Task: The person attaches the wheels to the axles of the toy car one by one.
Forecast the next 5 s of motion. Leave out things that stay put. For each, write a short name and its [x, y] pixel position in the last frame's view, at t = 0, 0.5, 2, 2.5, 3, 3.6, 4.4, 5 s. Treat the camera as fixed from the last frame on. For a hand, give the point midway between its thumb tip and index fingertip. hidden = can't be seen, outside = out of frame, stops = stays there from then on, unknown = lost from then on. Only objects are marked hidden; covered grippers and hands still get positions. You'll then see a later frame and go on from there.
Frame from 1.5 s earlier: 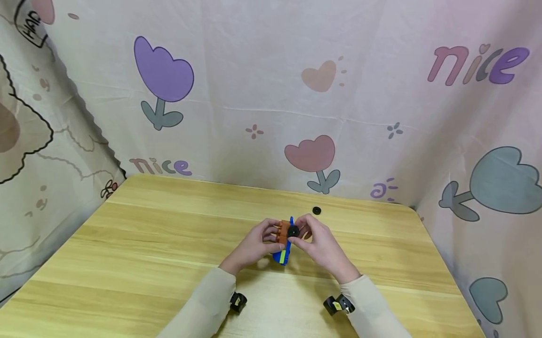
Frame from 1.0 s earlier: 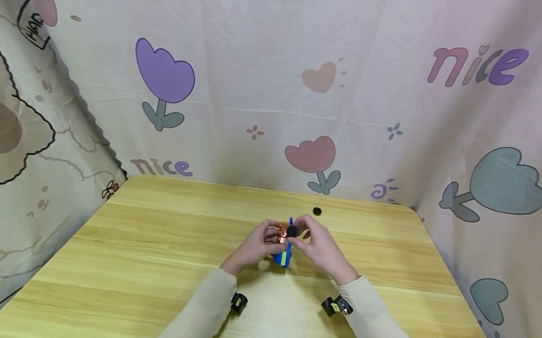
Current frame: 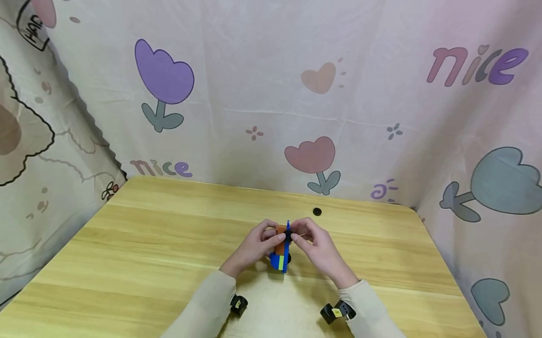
blue and orange toy truck: [281, 248] [281, 247] [280, 235] [280, 235] [283, 235] stops
black toy wheel: [289, 238] [288, 236] [287, 223] [287, 223] [289, 222] stops
right hand: [285, 233] [286, 232] [314, 221] [317, 217] [316, 214] [314, 212] [314, 215] [315, 219]

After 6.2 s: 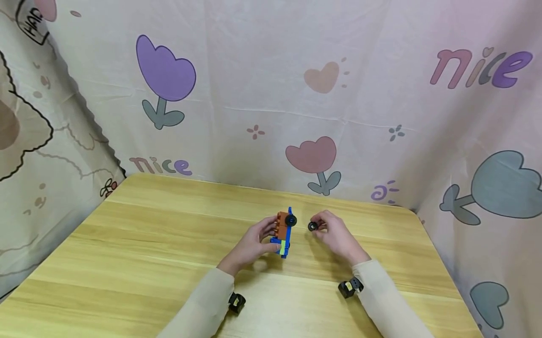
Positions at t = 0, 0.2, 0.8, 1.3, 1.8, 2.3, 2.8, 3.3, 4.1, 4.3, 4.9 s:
black toy wheel: [313, 226] [313, 226] [313, 230] [315, 228] [312, 232] [309, 235] [305, 237] [301, 242] [297, 245] [296, 247] [292, 248]
right hand: [307, 229] [308, 229] [308, 233] [311, 231] [307, 236] [303, 239] [299, 241] [295, 247] [291, 250] [289, 252] [285, 253]

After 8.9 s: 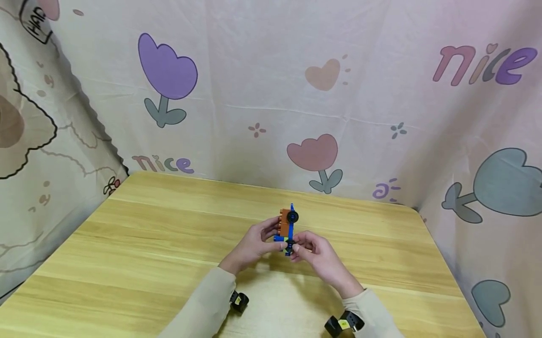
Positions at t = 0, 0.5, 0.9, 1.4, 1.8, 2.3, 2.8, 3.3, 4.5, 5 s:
blue and orange toy truck: [285, 230] [289, 232] [288, 232] [288, 235] [290, 240] [290, 244] [291, 248] [290, 245] [290, 237] [289, 226]
black toy wheel: [292, 216] [295, 217] [297, 220] [300, 228] [303, 237] [304, 244] [304, 253] [303, 257] [301, 249] [299, 237]
black toy wheel: [290, 246] [291, 247] [289, 247] [283, 250] [283, 256] [280, 259] [279, 261] [276, 256] [276, 243] [275, 232]
left hand: [279, 230] [279, 229] [278, 230] [279, 231] [281, 238] [282, 241] [283, 246] [278, 241] [269, 232] [268, 223]
right hand: [287, 247] [289, 247] [291, 247] [303, 240] [307, 235] [304, 233] [300, 240] [301, 246] [302, 240] [300, 227]

